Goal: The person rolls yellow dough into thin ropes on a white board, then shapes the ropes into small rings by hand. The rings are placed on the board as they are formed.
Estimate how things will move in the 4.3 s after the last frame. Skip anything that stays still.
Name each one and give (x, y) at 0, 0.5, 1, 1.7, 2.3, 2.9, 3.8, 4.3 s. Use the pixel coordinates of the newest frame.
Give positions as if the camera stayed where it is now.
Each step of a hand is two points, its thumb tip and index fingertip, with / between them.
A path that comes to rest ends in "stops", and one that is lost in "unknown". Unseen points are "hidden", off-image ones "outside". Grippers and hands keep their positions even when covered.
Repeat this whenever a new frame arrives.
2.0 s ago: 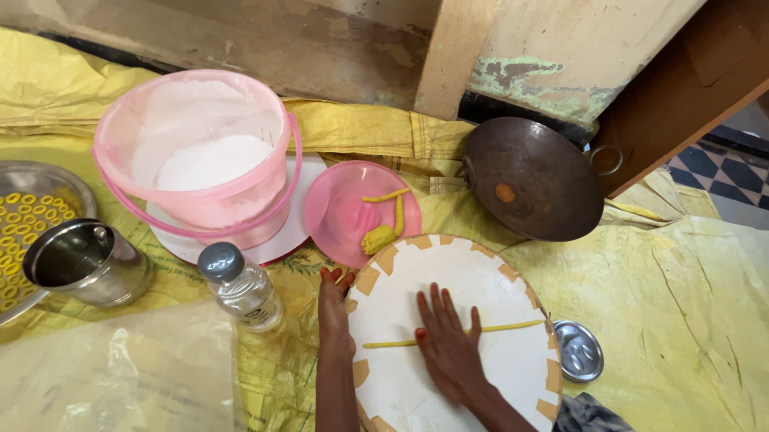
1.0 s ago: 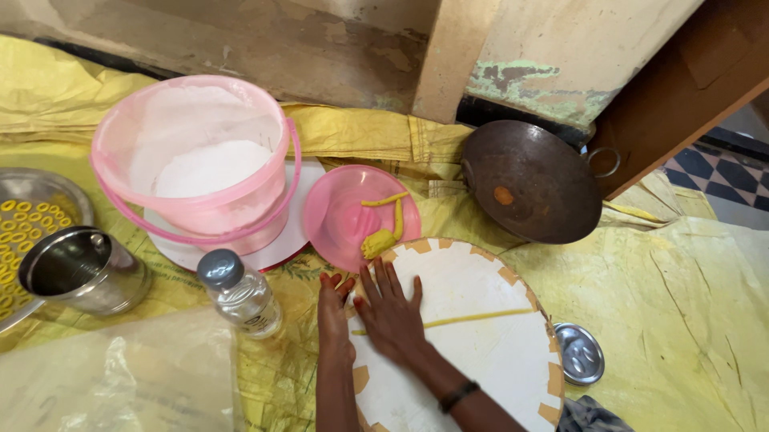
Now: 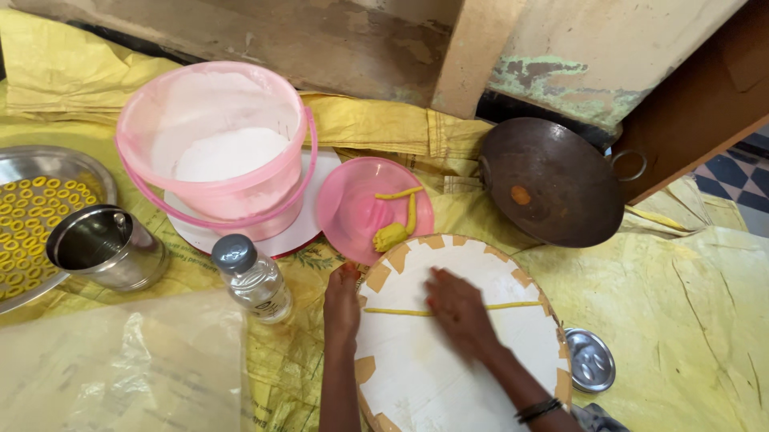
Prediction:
long yellow dough rope: (454, 311) (454, 305) (474, 302) (464, 308) (504, 303) (503, 304) (465, 309) (465, 311)
small yellow dough ring: hidden hidden hidden hidden (436, 291) (424, 287) (400, 269) (406, 264)
left hand: (348, 267)/(354, 267) (397, 289)/(397, 284) (418, 289)/(432, 303) (421, 288)/(430, 282) (428, 302)/(438, 293) (423, 296)/(420, 286) (395, 275)/(397, 273) (406, 301)/(400, 276)
right hand: (433, 300)/(432, 275) (426, 305)/(422, 299) (446, 289)/(438, 287) (432, 300)/(426, 294) (438, 306)/(425, 301) (432, 299)/(424, 297) (406, 305)/(404, 294) (410, 305)/(406, 295)

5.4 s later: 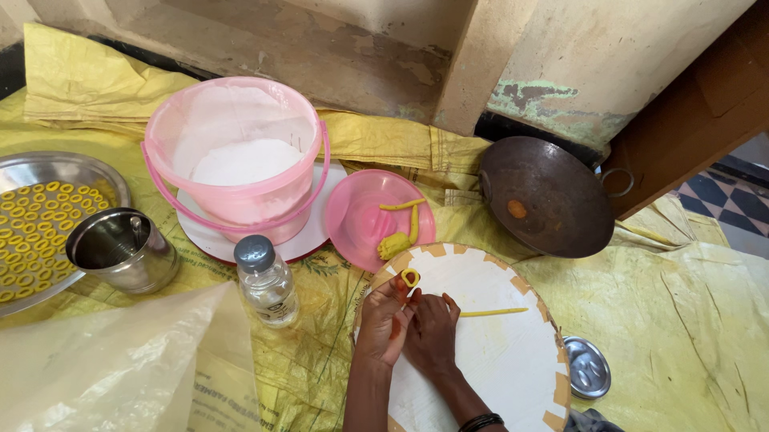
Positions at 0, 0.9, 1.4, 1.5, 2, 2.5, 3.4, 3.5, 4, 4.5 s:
long yellow dough rope: (466, 314) (466, 310) (466, 310) (466, 310) (466, 310) (466, 310) (470, 301) (475, 299) (475, 299) (467, 298)
small yellow dough ring: (410, 277) (395, 277) (403, 283) (408, 289) (421, 277) (416, 262) stops
left hand: (407, 290)/(405, 285) (387, 281)/(394, 275) (396, 284)/(398, 282) (400, 288)/(403, 288) (399, 285)/(400, 282) (387, 284)/(388, 278) (407, 309)/(412, 305) (414, 311)/(417, 305) (418, 296)/(423, 308) (406, 286)/(417, 290)
right hand: (411, 313)/(408, 298) (405, 309)/(404, 302) (412, 306)/(410, 296) (422, 300)/(419, 290) (424, 278)/(423, 275) (426, 303)/(426, 293) (435, 311)/(433, 303) (439, 307)/(437, 302) (441, 300)/(433, 292) (431, 305)/(424, 300)

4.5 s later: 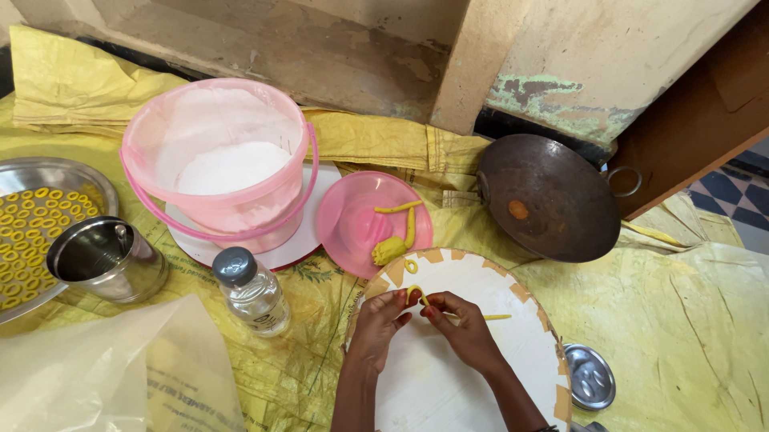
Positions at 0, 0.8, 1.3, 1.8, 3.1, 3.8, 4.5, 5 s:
long yellow dough rope: (454, 317) (488, 314) (457, 328) (475, 319) (478, 319) (478, 318) (435, 332) (435, 332)
small yellow dough ring: (416, 294) (423, 297) (421, 306) (398, 280) (399, 282) (398, 282) (420, 301) (438, 264)
left hand: (401, 290)/(414, 295) (421, 310)/(425, 297) (418, 314)/(414, 308) (389, 283)/(401, 282) (393, 289)/(397, 284) (387, 284)/(395, 283) (413, 298)/(414, 294) (394, 290)/(397, 286)
right hand: (428, 310)/(421, 304) (429, 313)/(421, 321) (428, 318)/(423, 322) (423, 315)/(422, 309) (420, 314)/(421, 309) (419, 320)/(420, 306) (415, 317)/(415, 288) (437, 265)/(436, 254)

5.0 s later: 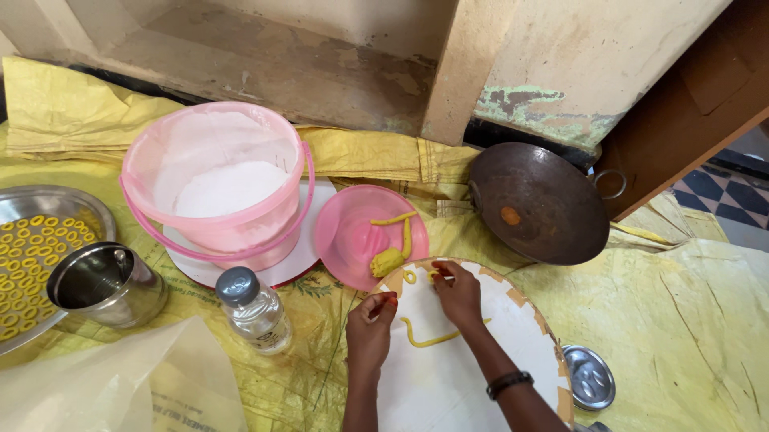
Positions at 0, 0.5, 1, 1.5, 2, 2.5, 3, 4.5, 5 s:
long yellow dough rope: (435, 341) (435, 341) (437, 320) (481, 340) (520, 402) (514, 380) (502, 403) (515, 415) (513, 417)
small yellow dough ring: hidden hidden hidden hidden hidden hidden (520, 403) (484, 396) (482, 394)
left hand: (393, 301)/(395, 296) (393, 304)/(393, 297) (394, 324)/(394, 311) (447, 365)/(458, 365) (489, 426)/(492, 429) (486, 395)/(490, 389) (486, 376)/(490, 370) (450, 371)/(458, 370) (447, 365)/(457, 364)
right hand: (433, 274)/(432, 263) (446, 302)/(440, 288) (438, 318)/(438, 312) (489, 340)/(480, 341) (521, 418)/(501, 396) (518, 387)/(503, 383) (499, 400)/(482, 394) (497, 373)/(481, 381) (496, 369)/(480, 377)

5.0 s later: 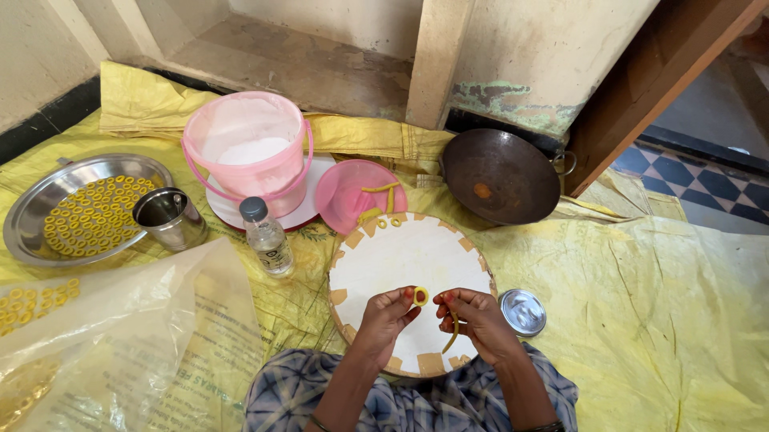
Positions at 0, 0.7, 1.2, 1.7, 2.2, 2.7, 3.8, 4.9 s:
long yellow dough rope: (455, 328) (456, 329) (456, 330) (462, 332) (482, 347) (466, 318) (441, 317) (436, 318)
small yellow dough ring: (421, 295) (416, 293) (411, 294) (390, 266) (372, 229) stops
left hand: (410, 291)/(420, 293) (409, 292)/(417, 291) (403, 295)/(412, 295) (395, 267)/(387, 268) (375, 233)/(372, 233) (410, 258)/(411, 254) (420, 310)/(420, 307) (425, 300)/(428, 294)
right hand: (446, 294)/(436, 303) (447, 298)/(436, 304) (447, 299)/(437, 307) (457, 306)/(446, 313) (479, 318)/(468, 326) (460, 305)/(446, 299) (436, 323)/(434, 321) (430, 317)/(422, 314)

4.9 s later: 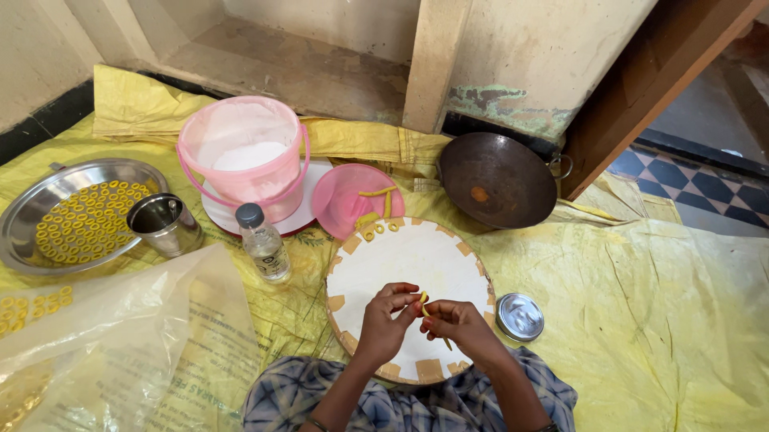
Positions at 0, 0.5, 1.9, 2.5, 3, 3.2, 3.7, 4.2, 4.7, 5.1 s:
long yellow dough rope: (433, 322) (452, 335) (461, 327) (458, 325) (458, 326) (461, 326) (469, 341) (463, 344) (447, 309) (443, 310)
small yellow dough ring: (422, 298) (425, 308) (411, 284) (408, 285) (407, 293) (384, 283) (359, 243) stops
left hand: (421, 304)/(425, 298) (421, 315)/(419, 313) (403, 294)/(411, 285) (398, 290)/(407, 284) (401, 292)/(408, 289) (385, 285)/(379, 285) (363, 248)/(361, 248) (352, 245)/(354, 245) (411, 276)/(414, 269) (427, 305)/(429, 297)
right hand: (427, 321)/(419, 318) (429, 319)/(424, 325) (446, 302)/(437, 305) (444, 302)/(435, 304) (445, 304)/(436, 307) (449, 303)/(440, 308) (462, 321)/(452, 329) (455, 323)/(445, 332) (451, 318)/(444, 294) (439, 319)/(442, 278)

